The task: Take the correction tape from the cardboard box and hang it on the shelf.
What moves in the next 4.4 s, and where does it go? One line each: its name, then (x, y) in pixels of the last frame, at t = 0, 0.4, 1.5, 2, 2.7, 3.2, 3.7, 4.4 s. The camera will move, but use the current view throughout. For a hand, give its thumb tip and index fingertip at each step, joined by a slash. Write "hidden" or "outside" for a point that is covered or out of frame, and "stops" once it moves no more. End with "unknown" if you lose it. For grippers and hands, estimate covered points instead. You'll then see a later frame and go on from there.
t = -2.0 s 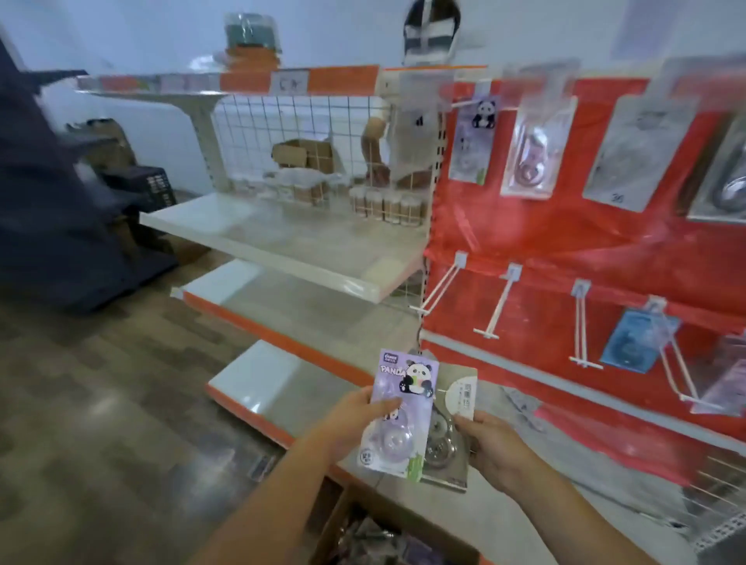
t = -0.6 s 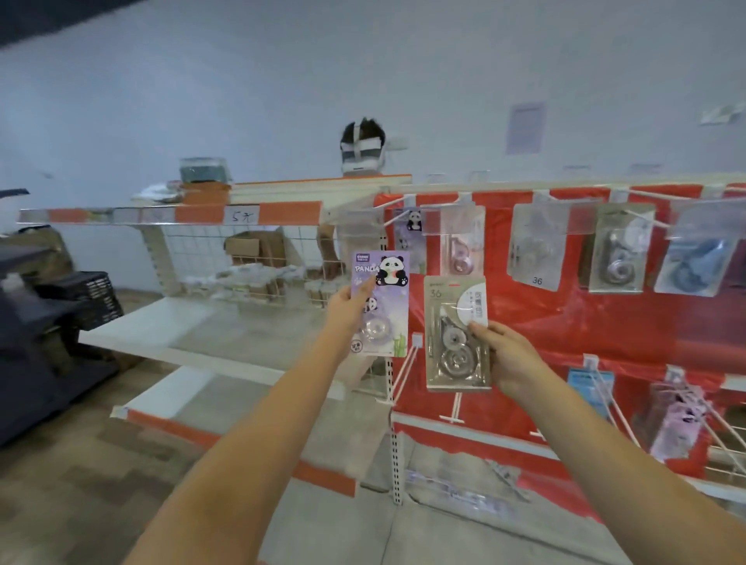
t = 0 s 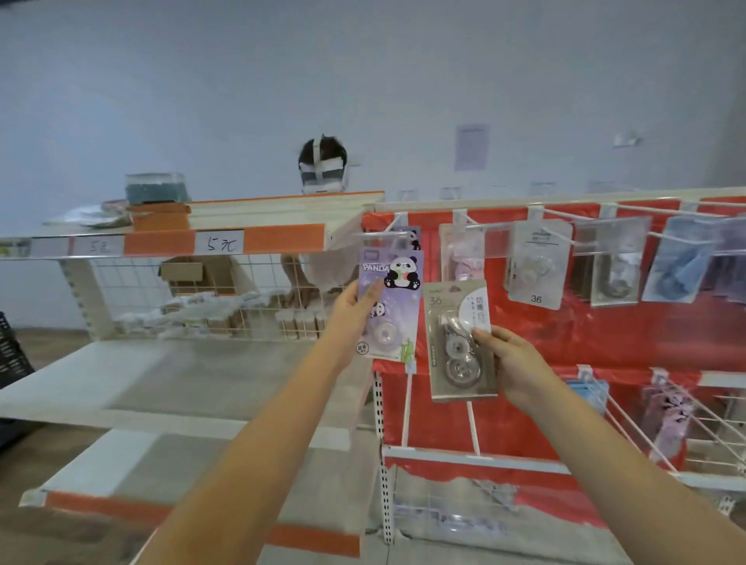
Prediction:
purple panda correction tape pack: (389, 304) (383, 296) (395, 294) (396, 277) (401, 262) stops
olive-grey correction tape pack: (459, 340) (444, 343) (456, 341) (466, 339) (541, 351) (685, 328) (696, 289) (697, 291)
left hand: (380, 279)/(385, 281) (375, 270)/(380, 275) (384, 272)/(384, 276) (390, 262)/(392, 266) (402, 297)/(395, 313) (490, 338)/(485, 341) (590, 344)/(576, 345) (593, 376)/(582, 374)
right hand: (469, 331)/(466, 330) (450, 335)/(449, 333) (460, 333)/(462, 331) (473, 330)/(474, 331) (550, 344)/(547, 342) (698, 321)/(694, 321) (719, 287)/(716, 291) (723, 288)/(719, 290)

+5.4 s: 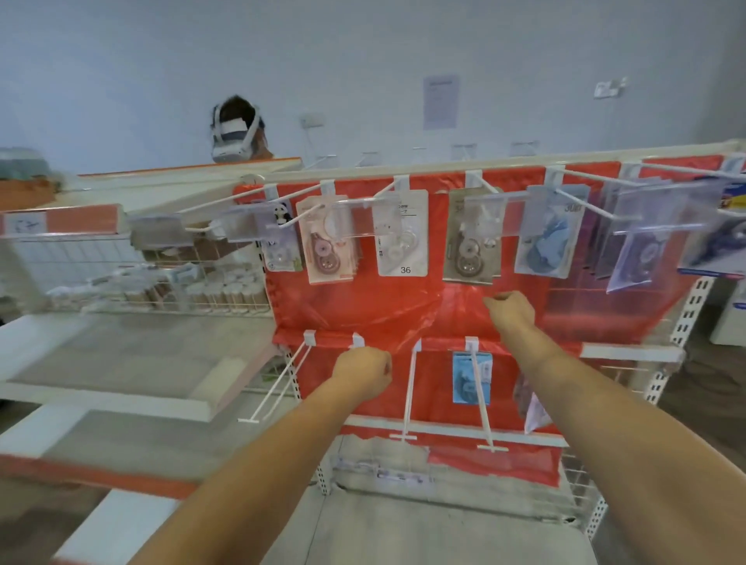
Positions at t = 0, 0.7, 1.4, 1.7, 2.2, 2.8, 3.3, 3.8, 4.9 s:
left hand: (384, 365)/(385, 368) (280, 375)/(285, 368) (246, 529)/(248, 529) outside outside outside outside outside outside
right hand: (484, 297)/(492, 300) (392, 384)/(403, 366) outside/(323, 554) outside outside outside outside outside outside

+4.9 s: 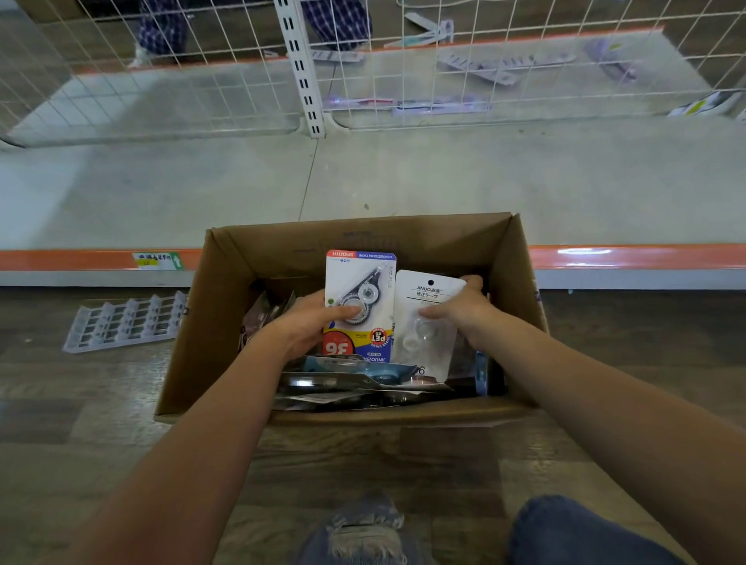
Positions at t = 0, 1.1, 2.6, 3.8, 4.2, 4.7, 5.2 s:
blue, yellow and red 36 correction tape pack: (359, 308) (271, 67) hidden hidden hidden hidden hidden
white 36 correction tape pack: (424, 325) outside hidden hidden hidden hidden hidden
left hand: (361, 308)/(360, 298) (258, 17)/(275, 67) unknown
right hand: (421, 313)/(456, 285) outside unknown

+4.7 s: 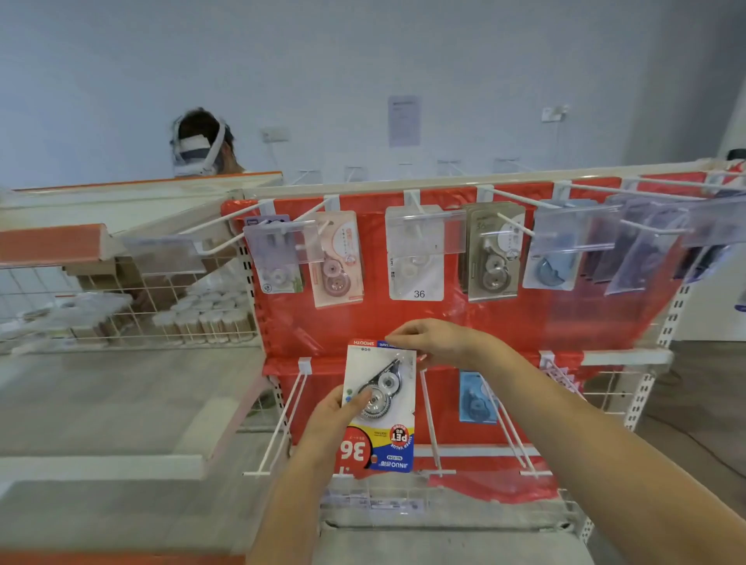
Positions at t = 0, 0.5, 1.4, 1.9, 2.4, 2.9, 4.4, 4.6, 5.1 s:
blue, yellow and red 36 correction tape pack: (378, 407) (379, 370) (350, 382) (375, 510) (435, 559) (430, 504) (420, 386) stops
left hand: (376, 392)/(376, 387) (346, 404)/(352, 392) (328, 386)/(323, 367) (382, 544)/(376, 509) outside/(449, 559) (445, 516)/(436, 495) (414, 476)/(404, 472) (397, 533)/(391, 524) outside
right hand: (382, 340)/(382, 346) (396, 336)/(396, 335) (367, 393)/(365, 391) (488, 531)/(486, 524) outside/(524, 553) outside/(484, 561) (478, 531)/(470, 518) (460, 557)/(453, 539) outside

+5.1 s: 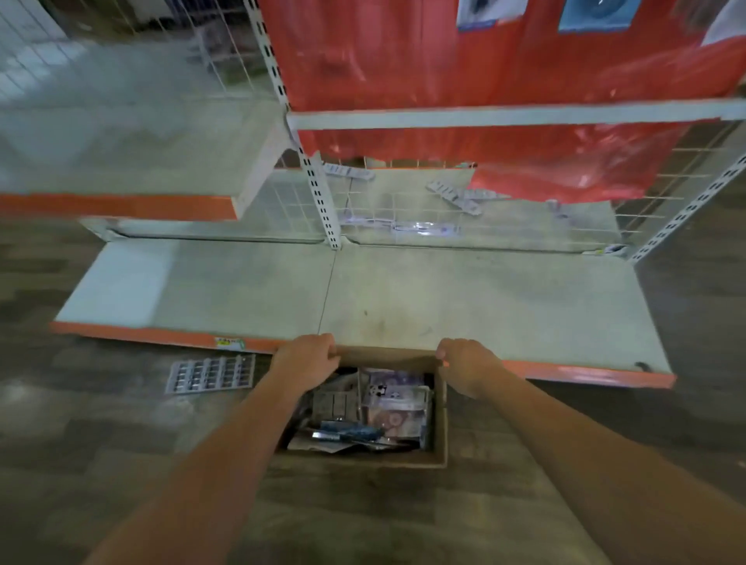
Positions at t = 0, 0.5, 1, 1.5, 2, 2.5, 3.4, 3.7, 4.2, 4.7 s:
light blue correction tape pack: hidden hidden (340, 382) (342, 388) (336, 395) (330, 393) (345, 385) (344, 385) (358, 378) (456, 390)
purple panda correction tape pack: (396, 394) (396, 394) (389, 392) (394, 402) (395, 406) (386, 402) (393, 390) (392, 385) (439, 408) outside
left hand: (338, 354)/(332, 350) (325, 389)/(325, 393) (337, 384)/(333, 385) (343, 391)/(328, 380) (347, 402)/(324, 382) (317, 409)/(323, 378) (345, 388)/(343, 380) (342, 386)/(338, 380) (344, 366)/(350, 359) (435, 288)/(455, 308)
right hand: (445, 363)/(440, 354) (399, 396)/(398, 393) (393, 387)/(396, 380) (384, 401)/(397, 382) (391, 413)/(396, 387) (387, 412)/(390, 390) (388, 395)/(392, 385) (385, 387)/(391, 378) (426, 409)/(432, 393) outside

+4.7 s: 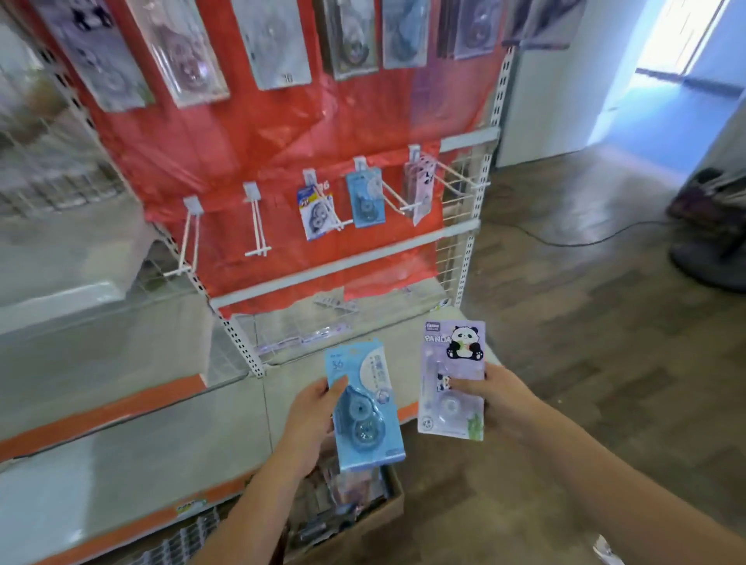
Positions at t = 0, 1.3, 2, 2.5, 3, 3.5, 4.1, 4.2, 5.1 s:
light blue correction tape pack: (364, 405) (376, 208) (416, 217) (319, 215) (102, 208) (8, 203) (33, 204) (33, 207) (74, 201)
purple panda correction tape pack: (452, 380) (482, 182) (530, 188) (414, 182) (191, 170) (48, 90) (43, 70) (40, 64) (106, 61)
left hand: (346, 379)/(354, 382) (354, 166)/(358, 173) (394, 186)/(400, 192) (293, 185)/(300, 190) (53, 176)/(72, 180) outside outside/(6, 185) outside/(12, 189) (45, 177)/(66, 181)
right hand: (441, 378)/(439, 374) (492, 169)/(478, 176) (533, 178)/(526, 188) (418, 171)/(408, 183) (196, 152)/(205, 174) (55, 72)/(60, 91) (51, 50)/(71, 81) (53, 45)/(64, 66) (126, 71)/(128, 86)

